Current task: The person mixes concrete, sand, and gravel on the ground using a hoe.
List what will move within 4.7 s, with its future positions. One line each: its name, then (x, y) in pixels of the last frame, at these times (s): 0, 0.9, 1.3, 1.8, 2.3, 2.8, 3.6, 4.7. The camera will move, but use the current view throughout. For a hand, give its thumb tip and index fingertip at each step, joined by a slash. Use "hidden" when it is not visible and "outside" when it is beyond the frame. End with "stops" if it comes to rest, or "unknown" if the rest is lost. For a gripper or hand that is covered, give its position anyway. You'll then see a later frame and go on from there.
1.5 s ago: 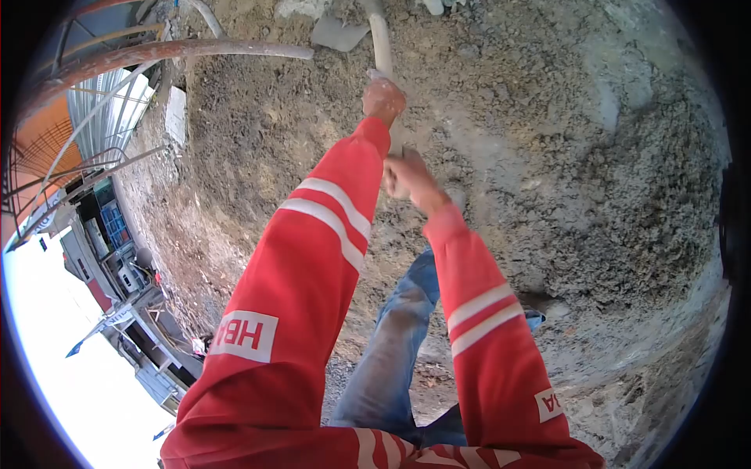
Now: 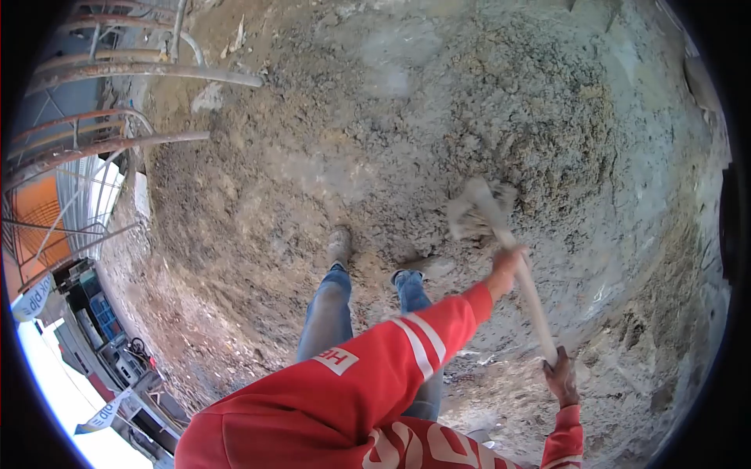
wooden-handled hoe: (505, 240) (290, 64) (320, 75) (390, 88) (374, 51) (397, 127) (412, 104) (501, 230)
left hand: (522, 245)/(520, 249) (308, 84)/(300, 83) (346, 102)/(337, 103) (395, 116)/(391, 119) (385, 69)/(375, 72) (408, 155)/(402, 156) (427, 105)/(418, 111) (509, 206)/(505, 211)
right hand: (541, 364)/(552, 354) (277, 106)/(281, 110) (317, 120)/(323, 124) (358, 180)/(372, 176) (347, 102)/(363, 103) (379, 184)/(383, 188) (377, 226)/(401, 220) (525, 361)/(536, 351)

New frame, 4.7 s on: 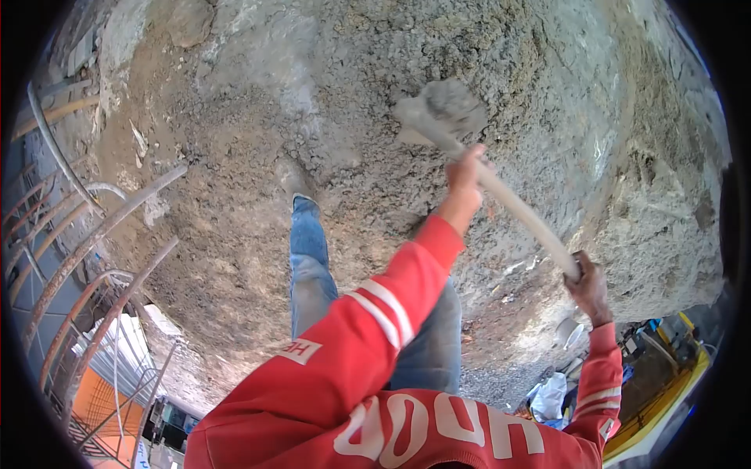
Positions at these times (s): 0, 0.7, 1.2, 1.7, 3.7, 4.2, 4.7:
wooden-handled hoe: (479, 172) (414, 249) (515, 154) (436, 206) (420, 133) (543, 126) (451, 245)
left hand: (473, 145)/(472, 152) (394, 260)/(396, 262) (465, 157)/(468, 155) (424, 228)/(421, 224) (389, 156)/(386, 157) (533, 84)/(534, 96) (420, 249)/(421, 250)
right hand: (565, 276)/(570, 262) (453, 198)/(455, 203) (640, 105)/(638, 112) (505, 112)/(500, 116) (471, 97)/(476, 104) (624, 203)/(622, 206) (491, 211)/(496, 217)

